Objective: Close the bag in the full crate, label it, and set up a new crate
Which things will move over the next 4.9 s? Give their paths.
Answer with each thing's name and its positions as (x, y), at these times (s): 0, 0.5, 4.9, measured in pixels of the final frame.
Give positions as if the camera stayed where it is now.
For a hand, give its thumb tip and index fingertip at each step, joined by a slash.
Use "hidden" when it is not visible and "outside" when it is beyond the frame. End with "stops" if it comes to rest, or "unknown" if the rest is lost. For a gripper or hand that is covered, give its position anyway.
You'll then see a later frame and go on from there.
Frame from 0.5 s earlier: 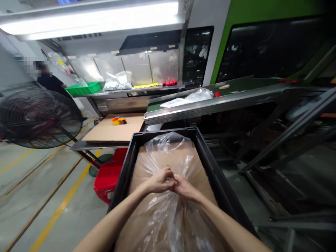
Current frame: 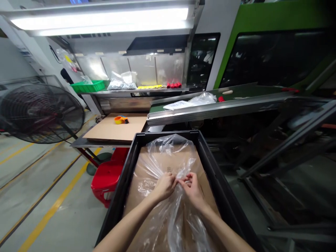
clear plastic liner bag: (171, 193) (172, 200) (198, 101)
left hand: (179, 183)/(176, 184) (179, 187)/(177, 186) (222, 124)/(219, 121)

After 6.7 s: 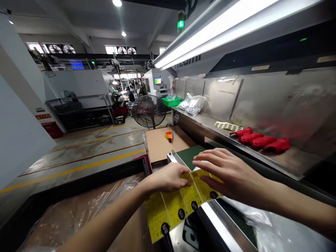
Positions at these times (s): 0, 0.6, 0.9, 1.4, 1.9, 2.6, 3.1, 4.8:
yellow label sheet: (181, 200) (194, 204) (196, 204) (200, 198) (200, 201) (198, 208) (196, 203) (206, 106)
left hand: (191, 187)/(188, 186) (193, 180)/(185, 189) (193, 181)/(186, 188) (191, 174)/(185, 182) (196, 180)/(188, 187) (196, 182)/(192, 184) (193, 183)/(190, 189) (215, 112)/(213, 110)
right hand: (206, 176)/(194, 170) (197, 176)/(198, 181) (196, 177)/(199, 183) (200, 179)/(198, 175) (205, 181)/(201, 178) (201, 182)/(202, 183) (197, 178)/(201, 181) unknown

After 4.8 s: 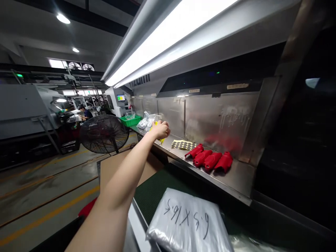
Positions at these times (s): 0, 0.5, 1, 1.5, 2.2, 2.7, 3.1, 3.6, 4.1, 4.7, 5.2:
yellow label sheet: (159, 132) (176, 139) (178, 145) stops
left hand: (170, 135)/(168, 133) (178, 133)/(173, 130) outside/(153, 251) unknown

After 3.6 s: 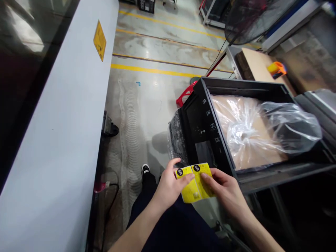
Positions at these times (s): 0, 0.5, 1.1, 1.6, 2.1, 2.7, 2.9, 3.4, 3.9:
small yellow label: (204, 180) (205, 183) (209, 182) (210, 178) (221, 177) (220, 160) (208, 154) (209, 150) hidden
small yellow label: (187, 184) (195, 187) (198, 188) (197, 184) (207, 193) hidden hidden hidden hidden
left hand: (190, 174)/(186, 165) (190, 182)/(197, 180) (196, 183)/(201, 184) (194, 179)/(199, 177) (199, 188)/(206, 178) (201, 171)/(199, 171) (200, 169)/(201, 166) (196, 162)/(197, 159) (194, 151)/(193, 150)
right hand: (202, 174)/(199, 176) (204, 173)/(202, 175) (200, 174)/(203, 176) (208, 176)/(207, 178) (221, 176)/(220, 178) (224, 169)/(224, 165) (212, 161)/(210, 157) (206, 155)/(208, 157) unknown

